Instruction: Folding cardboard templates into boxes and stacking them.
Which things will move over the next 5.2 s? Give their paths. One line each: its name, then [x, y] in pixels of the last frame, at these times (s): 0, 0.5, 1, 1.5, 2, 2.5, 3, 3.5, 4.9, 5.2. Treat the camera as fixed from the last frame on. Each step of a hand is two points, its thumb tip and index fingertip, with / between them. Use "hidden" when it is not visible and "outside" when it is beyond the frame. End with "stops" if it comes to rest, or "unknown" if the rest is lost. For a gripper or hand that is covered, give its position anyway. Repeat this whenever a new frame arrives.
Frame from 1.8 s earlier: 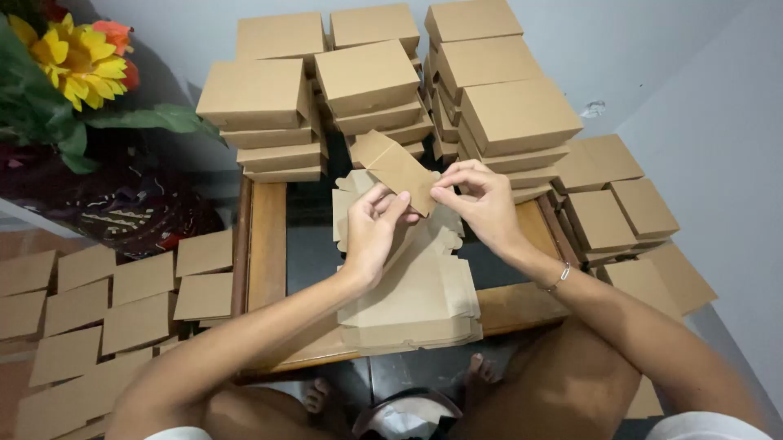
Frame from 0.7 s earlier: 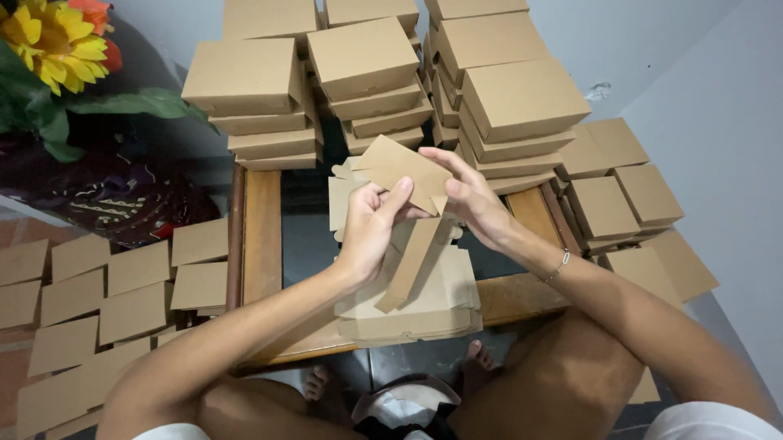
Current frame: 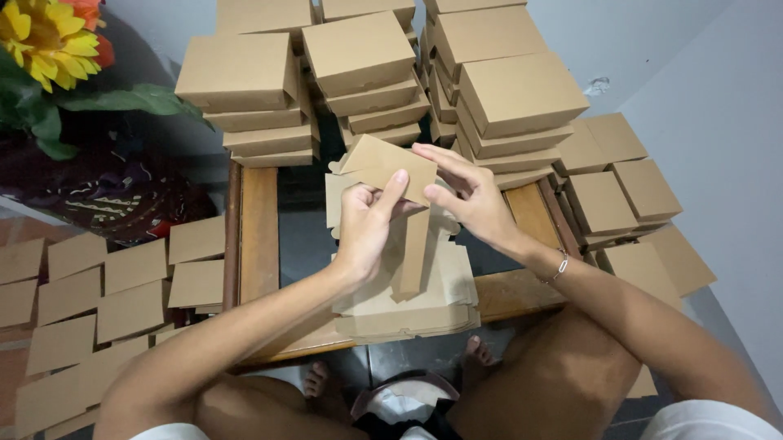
brown cardboard box template: [395, 183] [385, 159] [388, 168] [390, 169] [391, 174] [395, 176] [372, 205] [374, 171] [372, 192] [372, 194]
left hand: [405, 171]/[415, 176] [383, 161]/[406, 168] [387, 184]/[398, 183] [402, 181]/[407, 175] [404, 175]/[408, 166] [437, 195]/[430, 173] [411, 252]/[418, 248] [377, 219]/[375, 217] [396, 207]/[391, 194] [406, 166]/[397, 161]
right hand: [419, 188]/[414, 149] [421, 191]/[428, 150] [417, 195]/[418, 179] [417, 194]/[426, 161] [418, 193]/[424, 159] [431, 181]/[432, 166] [464, 146]/[439, 142] [425, 188]/[432, 153] [423, 172]/[425, 162] [420, 171]/[421, 166]

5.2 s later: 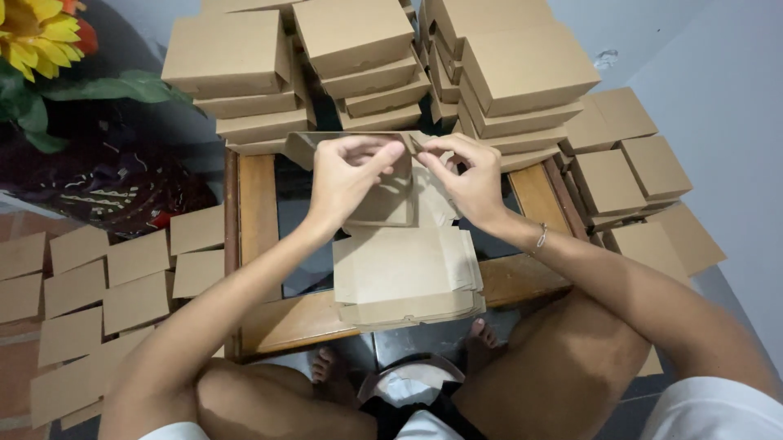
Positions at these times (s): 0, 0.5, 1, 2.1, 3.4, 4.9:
brown cardboard box template: [371, 178] [375, 179] [374, 180] [377, 187] [374, 185] [384, 204]
left hand: [404, 148]/[396, 143] [401, 148]/[395, 141] [405, 159]/[406, 155] [411, 166]/[409, 164] [413, 175]/[413, 170] [477, 266]/[475, 197]
right hand: [419, 153]/[420, 148] [421, 160]/[422, 149] [419, 164]/[421, 151] [429, 165]/[425, 158] [420, 171]/[419, 166] [442, 161]/[427, 153]

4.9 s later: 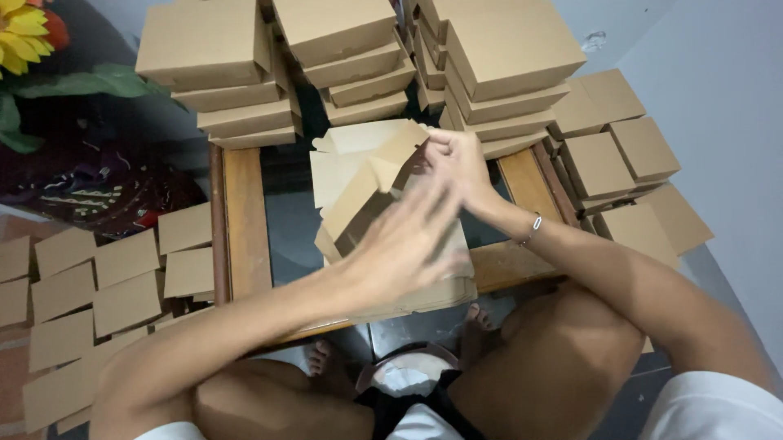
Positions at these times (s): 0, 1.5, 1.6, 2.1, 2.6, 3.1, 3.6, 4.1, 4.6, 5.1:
brown cardboard box template: [371, 196] [399, 237] [396, 237] [367, 194] [343, 172] [338, 173] [340, 178] [335, 172] [341, 178] [340, 177]
left hand: [464, 255]/[461, 185] [344, 182]/[366, 108] [348, 233]/[389, 109] [383, 226]/[343, 193] [425, 225]/[408, 184] [411, 206]/[412, 197] [407, 211]/[380, 213] [409, 206]/[405, 213] [408, 157]/[415, 157] [415, 163]/[419, 157]
right hand: [428, 150]/[413, 142] [393, 160]/[392, 164] [389, 158]/[392, 163] [406, 138]/[401, 144] [425, 133]/[423, 172] [397, 144]/[378, 194] [376, 179]/[387, 201] [407, 188]/[407, 187] [403, 150]/[397, 142] [415, 143]/[411, 145]

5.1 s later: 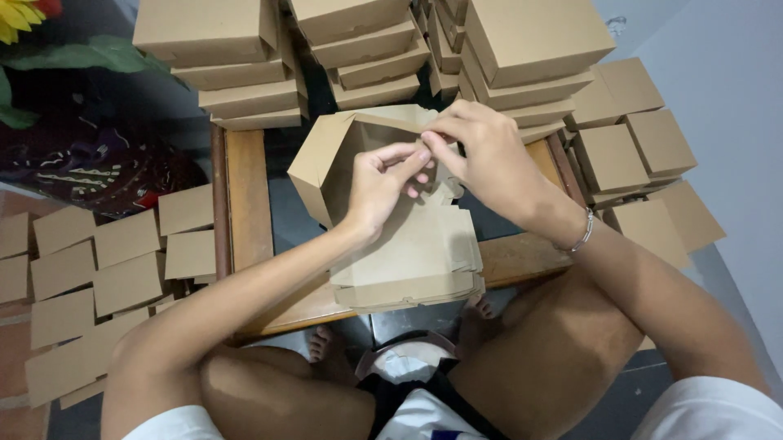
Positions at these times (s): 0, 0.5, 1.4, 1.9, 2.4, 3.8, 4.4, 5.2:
brown cardboard box template: [349, 166] [349, 172] [349, 169] [347, 169] [349, 169] [373, 187] stops
left hand: [427, 154]/[432, 147] [429, 160]/[430, 149] [424, 157]/[426, 143] [423, 157]/[421, 146] [422, 154]/[419, 147] [434, 236]/[458, 217] [429, 279]/[430, 266] [428, 293]/[420, 279]
right hand: [429, 133]/[425, 135] [436, 129]/[425, 137] [429, 131]/[423, 134] [425, 130]/[421, 136] [425, 140]/[425, 141] [411, 144]/[408, 149] [404, 146]/[407, 150] [410, 148]/[409, 142]

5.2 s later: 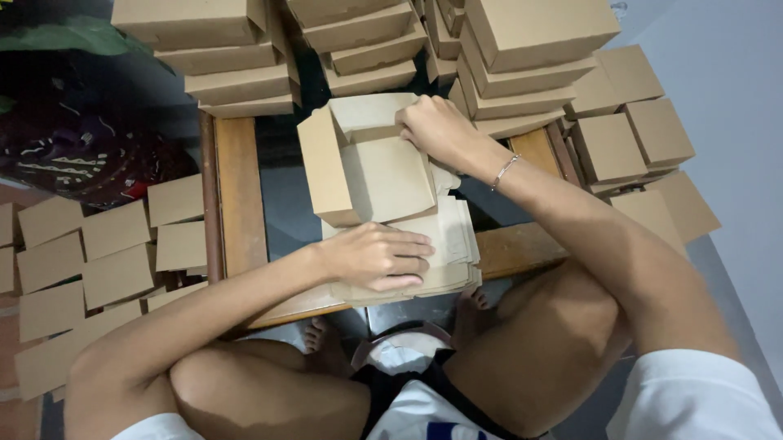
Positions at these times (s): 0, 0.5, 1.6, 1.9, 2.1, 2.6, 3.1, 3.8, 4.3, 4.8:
left hand: [423, 284]/[415, 270] [423, 283]/[414, 270] [420, 275]/[415, 264] [403, 247]/[418, 231] [371, 211]/[311, 135] [368, 211]/[333, 124] [356, 181]/[340, 119] [376, 225]/[368, 151] [375, 216]/[375, 175] [385, 215]/[380, 187]
right hand: [406, 136]/[404, 129] [402, 133]/[410, 131] [401, 132]/[411, 128] [410, 119]/[417, 111] [414, 149]/[430, 133] [420, 136]/[434, 139] [397, 153]/[367, 123] [421, 232]/[378, 88] [434, 220]/[385, 89] [430, 227]/[388, 89]

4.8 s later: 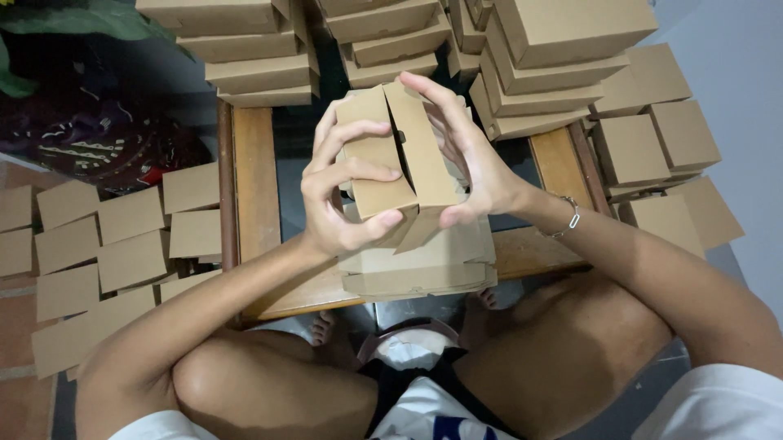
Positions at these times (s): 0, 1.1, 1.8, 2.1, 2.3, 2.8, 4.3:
brown cardboard box template: [396, 161] [401, 151] [389, 176] [390, 177] [388, 182] [406, 148] [386, 145]
left hand: [399, 209]/[395, 180] [414, 203]/[401, 171] [360, 128]/[362, 116] [365, 134]/[363, 120] [368, 136]/[354, 133] [370, 144]/[358, 94] [369, 155]/[320, 101]
right hand: [445, 223]/[407, 80] [455, 222]/[423, 68] [426, 253]/[395, 104] [426, 253]/[394, 106] [426, 256]/[391, 111] [476, 73]/[412, 79] [394, 153]/[385, 99]

